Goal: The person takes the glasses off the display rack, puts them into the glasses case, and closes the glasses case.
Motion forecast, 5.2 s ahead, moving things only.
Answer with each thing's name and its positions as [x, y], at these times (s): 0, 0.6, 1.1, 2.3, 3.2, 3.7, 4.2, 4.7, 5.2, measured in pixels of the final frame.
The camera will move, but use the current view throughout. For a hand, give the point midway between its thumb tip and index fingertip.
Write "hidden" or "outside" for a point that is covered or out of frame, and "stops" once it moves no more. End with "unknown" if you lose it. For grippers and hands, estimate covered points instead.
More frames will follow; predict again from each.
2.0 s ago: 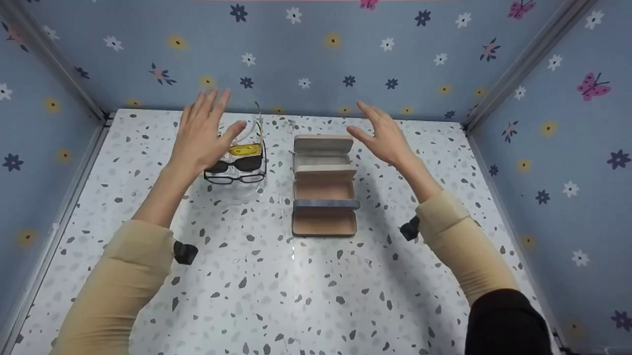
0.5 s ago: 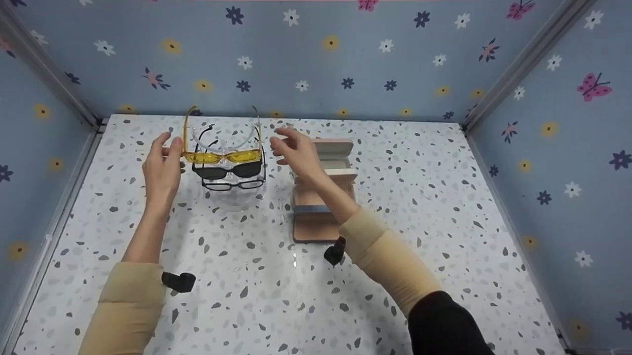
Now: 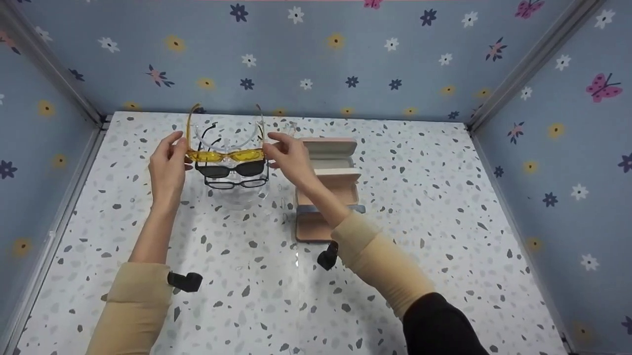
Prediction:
yellow tinted sunglasses: [225, 156] [224, 156] [226, 151] [306, 174] [331, 194] [334, 201] stops
left hand: [175, 130] [177, 132] [175, 125] [256, 149] [286, 171] [288, 177] [290, 181] [293, 182] [295, 185]
right hand: [259, 136] [257, 136] [262, 131] [337, 151] [362, 174] [363, 182] stops

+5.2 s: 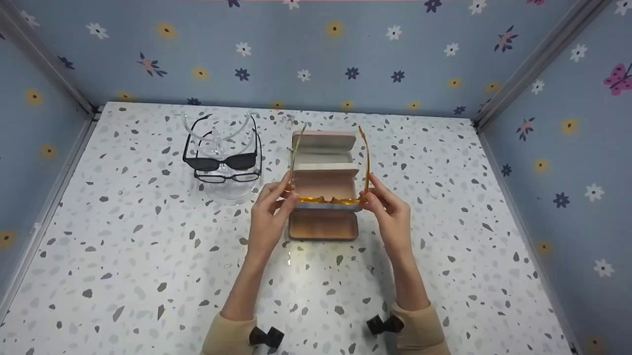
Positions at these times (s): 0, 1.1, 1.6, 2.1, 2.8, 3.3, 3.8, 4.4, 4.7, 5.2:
left hand: [287, 179] [293, 183] [292, 186] [292, 185] [293, 187] [295, 188] stops

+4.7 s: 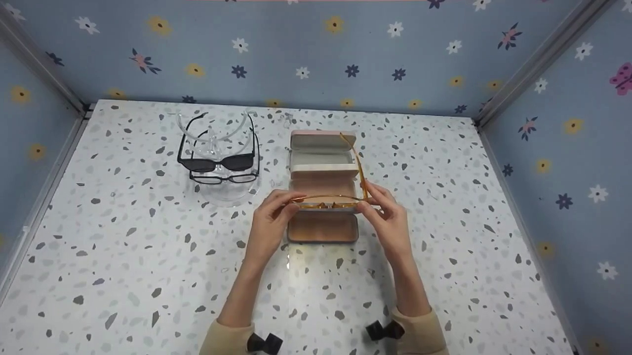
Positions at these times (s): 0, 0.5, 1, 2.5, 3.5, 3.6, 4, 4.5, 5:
right hand: [353, 187] [352, 187] [352, 189] [349, 190] [347, 193] [348, 193] [348, 194] stops

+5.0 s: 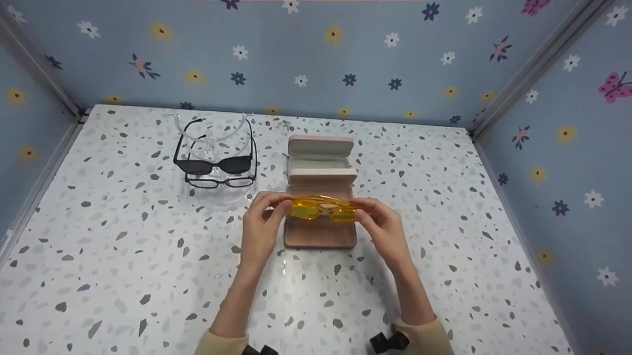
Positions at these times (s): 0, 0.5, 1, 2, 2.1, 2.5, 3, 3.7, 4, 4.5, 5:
yellow tinted sunglasses: [323, 212] [323, 216] [324, 225] [323, 231] stops
left hand: [286, 195] [287, 202] [288, 213] [289, 221] [289, 221] [288, 221] [286, 221] [282, 219] [280, 210] [287, 209] [290, 207]
right hand: [346, 202] [346, 209] [347, 216] [345, 223] [344, 222] [344, 222] [342, 224] [345, 220] [347, 209] [345, 206] [341, 208]

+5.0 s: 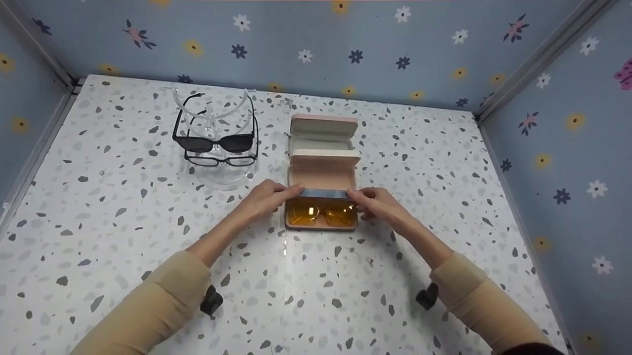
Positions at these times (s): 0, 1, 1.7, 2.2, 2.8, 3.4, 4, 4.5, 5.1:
left hand: [292, 188] [290, 193] [289, 196] [289, 202] [289, 205] [278, 190] [224, 161] [173, 131] [157, 127]
right hand: [342, 190] [341, 197] [341, 203] [340, 208] [340, 211] [341, 184] [314, 158] [274, 136] [253, 128]

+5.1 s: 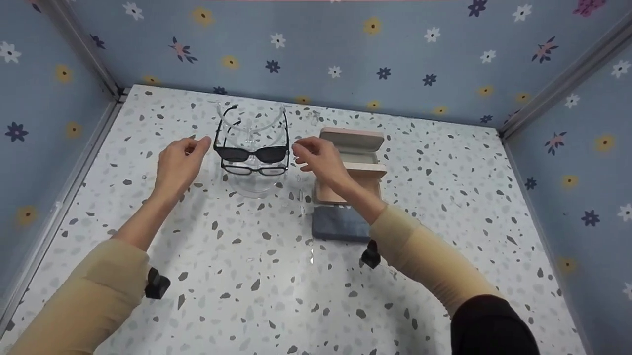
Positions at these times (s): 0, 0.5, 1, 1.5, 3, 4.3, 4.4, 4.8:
black sunglasses: [252, 154] [252, 153] [254, 155] [266, 170] [329, 198] [354, 195] stops
left hand: [200, 137] [210, 140] [212, 141] [225, 164] [293, 188] [316, 173] stops
right hand: [287, 140] [277, 140] [279, 139] [290, 146] [357, 174] [379, 185] stops

